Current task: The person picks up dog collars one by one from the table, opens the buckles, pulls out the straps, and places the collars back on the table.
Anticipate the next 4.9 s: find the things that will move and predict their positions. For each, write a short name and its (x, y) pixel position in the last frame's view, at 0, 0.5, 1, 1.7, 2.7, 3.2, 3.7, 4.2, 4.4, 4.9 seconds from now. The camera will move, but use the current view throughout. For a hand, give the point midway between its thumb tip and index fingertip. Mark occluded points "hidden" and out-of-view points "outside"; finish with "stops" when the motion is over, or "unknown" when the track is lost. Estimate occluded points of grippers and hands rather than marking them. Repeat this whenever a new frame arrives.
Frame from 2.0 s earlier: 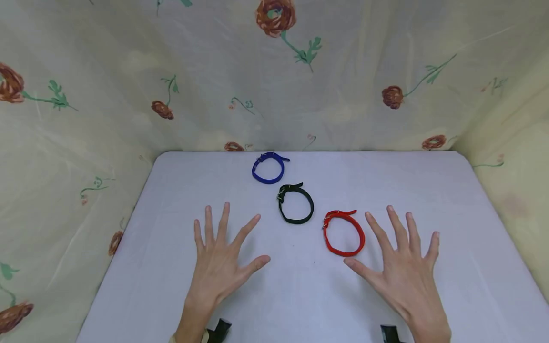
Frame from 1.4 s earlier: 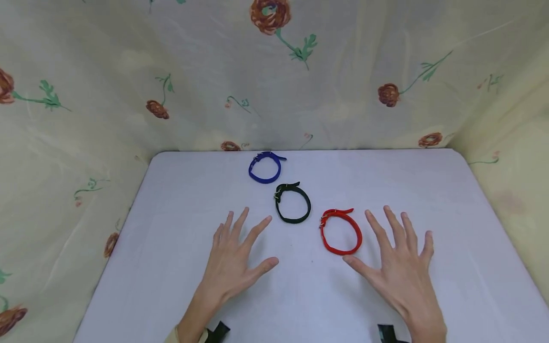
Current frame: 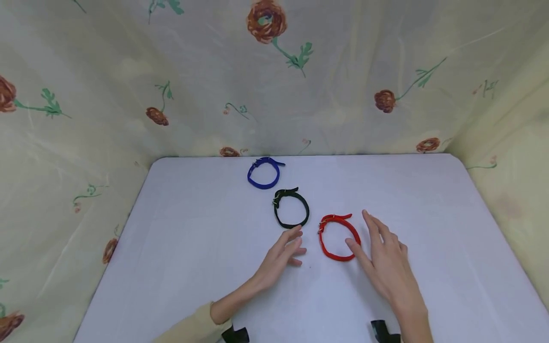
red dog collar: (340, 238) (340, 238) (340, 238) (340, 238) (329, 243) (324, 245) (319, 253) (316, 260) (314, 265) (313, 268)
left hand: (309, 228) (315, 227) (318, 225) (319, 225) (315, 233) (313, 232) (309, 236) (311, 244) (313, 249) (311, 254)
right hand: (360, 222) (358, 224) (357, 229) (355, 232) (344, 238) (337, 238) (332, 239) (328, 241) (321, 251) (314, 253)

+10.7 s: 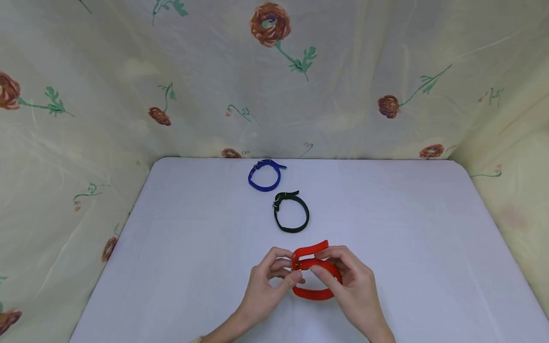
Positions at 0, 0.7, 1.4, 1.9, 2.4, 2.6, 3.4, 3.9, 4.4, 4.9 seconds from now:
red dog collar: (316, 274) (309, 272) (303, 277) (302, 279) (301, 279) (302, 280) (300, 270) (299, 275) (302, 275) (308, 276)
right hand: (321, 254) (325, 250) (310, 264) (309, 267) (309, 264) (311, 264) (317, 260) (315, 264) (318, 264) (326, 250)

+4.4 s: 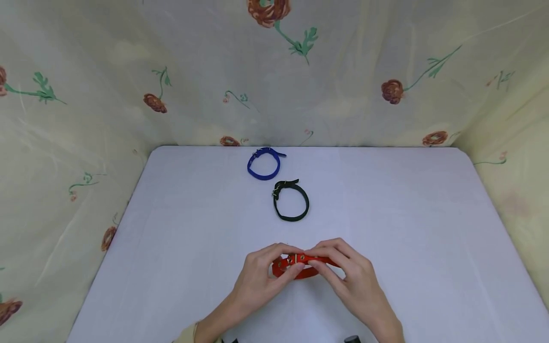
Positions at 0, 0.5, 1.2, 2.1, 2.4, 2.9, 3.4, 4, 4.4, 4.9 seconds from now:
right hand: (318, 255) (326, 241) (317, 247) (312, 258) (314, 256) (309, 255) (317, 251) (320, 251) (323, 246) (325, 241)

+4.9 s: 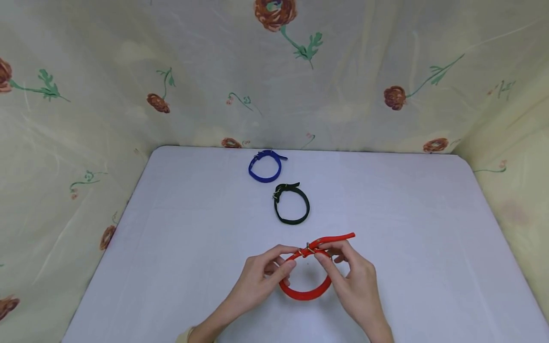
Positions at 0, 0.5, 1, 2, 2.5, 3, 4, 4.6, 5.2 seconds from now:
right hand: (325, 244) (319, 250) (322, 246) (319, 251) (321, 252) (319, 255) (319, 255) (324, 252) (318, 255)

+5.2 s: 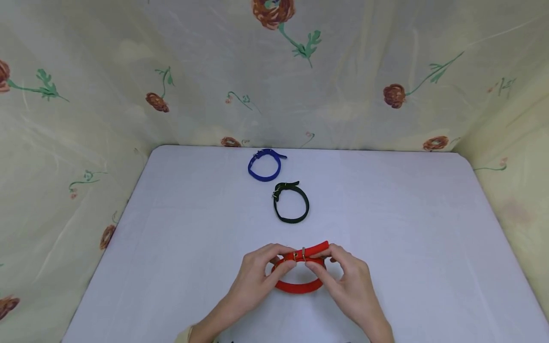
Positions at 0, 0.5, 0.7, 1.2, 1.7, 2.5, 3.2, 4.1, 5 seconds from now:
red dog collar: (298, 270) (301, 272) (299, 274) (298, 275) (300, 272) (300, 274) (309, 279) (309, 256) (306, 231)
left hand: (306, 252) (305, 252) (304, 251) (306, 247) (304, 249) (303, 251) (292, 248) (250, 223) (237, 218)
right hand: (318, 254) (320, 249) (318, 253) (317, 253) (318, 253) (325, 248) (348, 240) (388, 221) (390, 221)

